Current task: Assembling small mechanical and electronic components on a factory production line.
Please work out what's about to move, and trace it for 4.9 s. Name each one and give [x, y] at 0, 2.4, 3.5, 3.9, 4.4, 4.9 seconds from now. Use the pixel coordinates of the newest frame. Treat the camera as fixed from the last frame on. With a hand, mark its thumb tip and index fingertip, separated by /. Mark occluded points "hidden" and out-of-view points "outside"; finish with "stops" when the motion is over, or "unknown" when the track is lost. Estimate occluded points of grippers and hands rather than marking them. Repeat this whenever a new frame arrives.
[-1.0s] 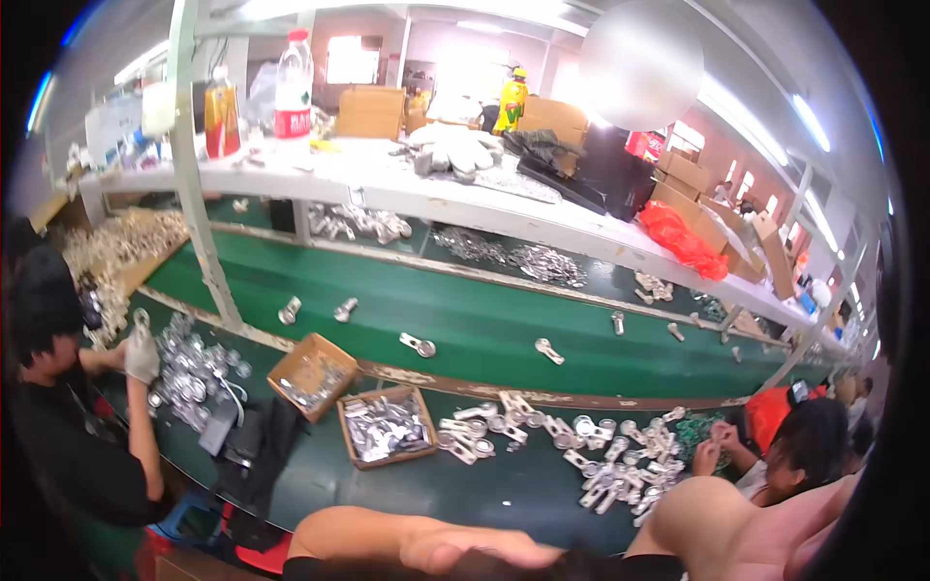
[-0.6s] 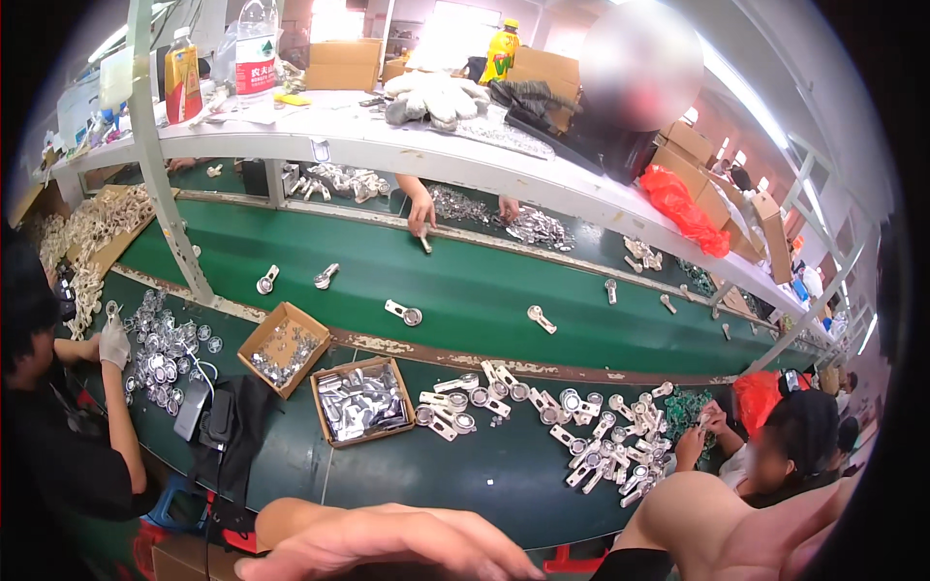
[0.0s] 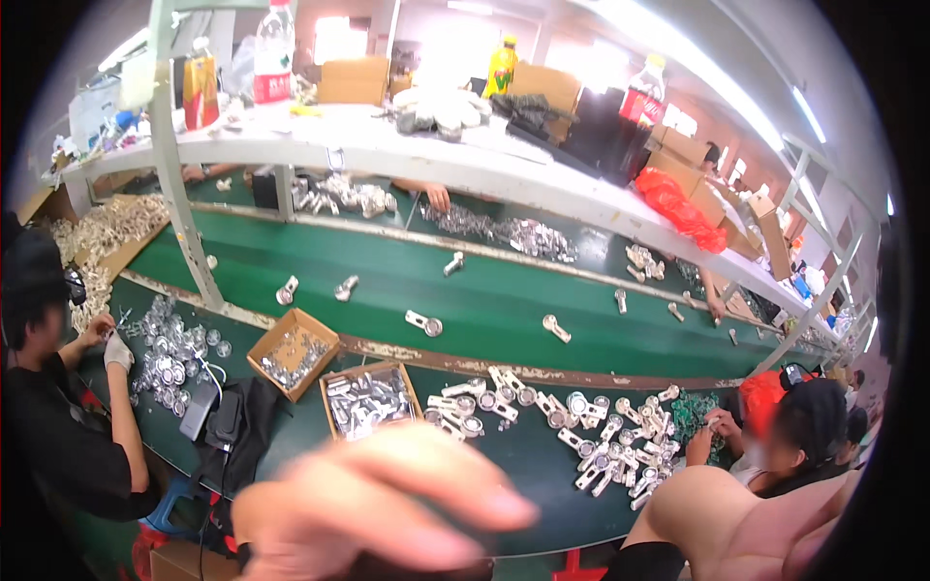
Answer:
white plastic holder with round metal ring: [423, 322] [423, 322] [420, 377] stops
white plastic holder with round metal ring: [346, 288] [346, 288] [346, 288] [457, 371] [505, 403] [525, 416]
white plastic holder with round metal ring: [288, 290] [288, 290] [288, 290] [288, 290] [390, 318] [527, 406]
right hand: [844, 348]/[846, 280] [591, 443]/[588, 389] [425, 370]/[424, 359] [383, 314]/[388, 293] [365, 324]/[368, 312] [522, 431]/[529, 416]

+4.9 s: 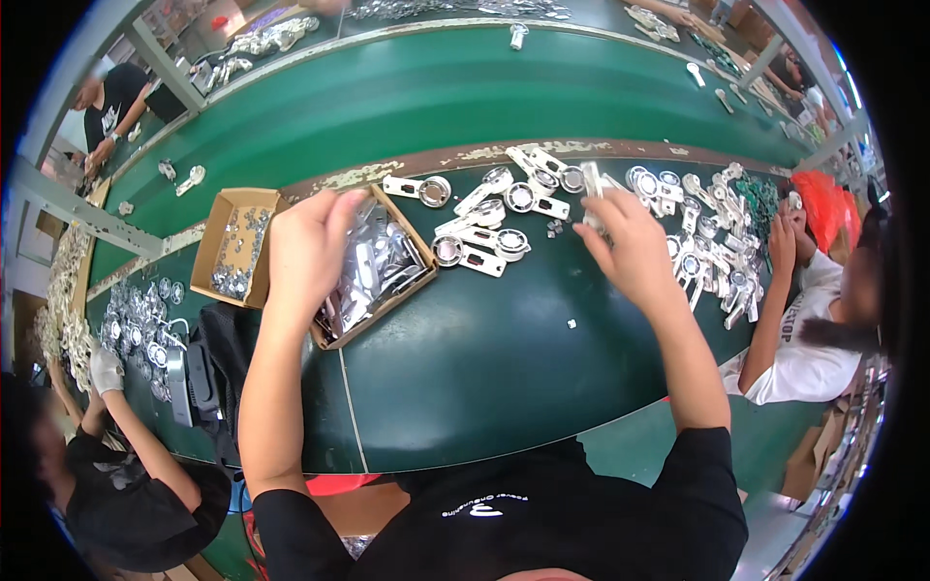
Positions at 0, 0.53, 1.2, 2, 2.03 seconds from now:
white plastic holder with round metal ring: [596, 184] [622, 220] stops
handful of shiny metal plates: [353, 221] [413, 267] [492, 329] [443, 345] [439, 343]
left hand: [357, 196]/[338, 223] [511, 299]/[487, 302] [497, 335]/[492, 318] [466, 339]/[474, 333] [463, 335]/[470, 329]
right hand: [583, 227]/[588, 202] [568, 242]/[571, 233] [555, 233]/[562, 229] [542, 258]/[536, 256] [539, 264]/[532, 262]

